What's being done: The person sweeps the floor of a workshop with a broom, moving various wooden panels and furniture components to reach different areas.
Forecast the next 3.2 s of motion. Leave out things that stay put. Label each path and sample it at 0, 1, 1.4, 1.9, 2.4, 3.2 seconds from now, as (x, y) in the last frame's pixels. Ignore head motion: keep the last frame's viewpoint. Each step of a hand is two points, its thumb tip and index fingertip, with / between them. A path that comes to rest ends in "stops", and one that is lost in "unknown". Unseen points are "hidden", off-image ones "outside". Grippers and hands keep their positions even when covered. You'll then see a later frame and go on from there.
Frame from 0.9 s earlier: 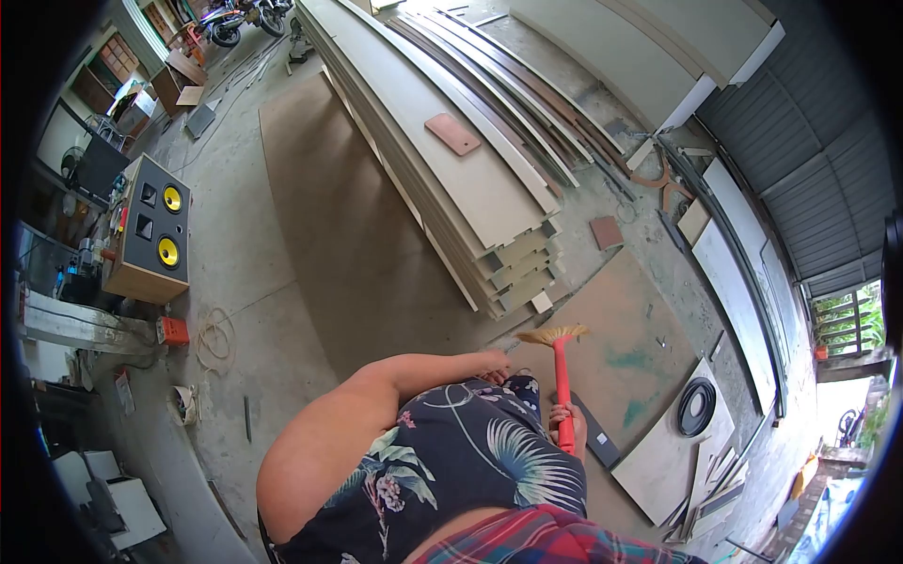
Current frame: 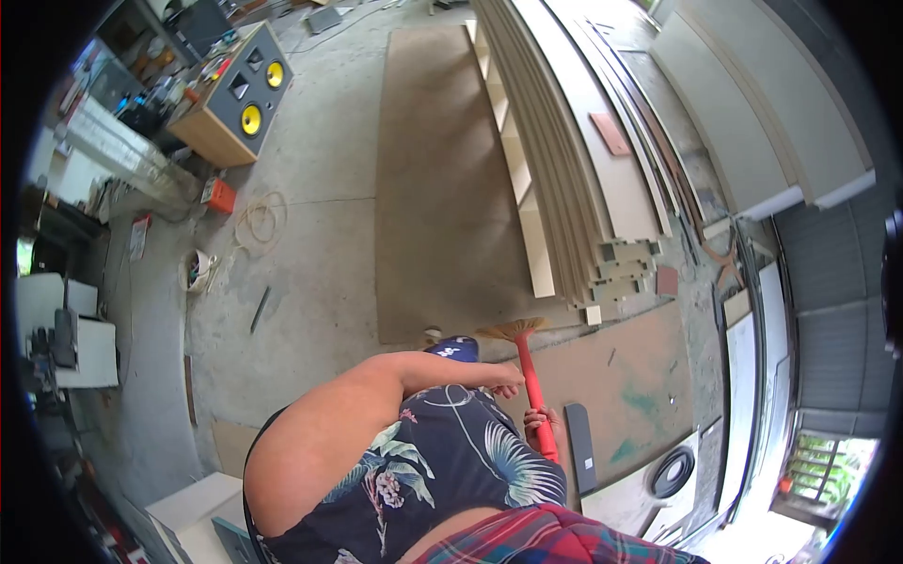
straw broom with red handle: (529, 372) (344, 148) (361, 85) (362, 31) outside outside
left hand: (524, 383)/(521, 387) (325, 176)/(335, 181) (355, 87)/(362, 91) (358, 31)/(364, 35) (369, 2)/(373, 6) outside
right hand: (542, 407)/(538, 412) (352, 154)/(351, 158) (371, 84)/(368, 88) (374, 28)/(370, 30) outside outside

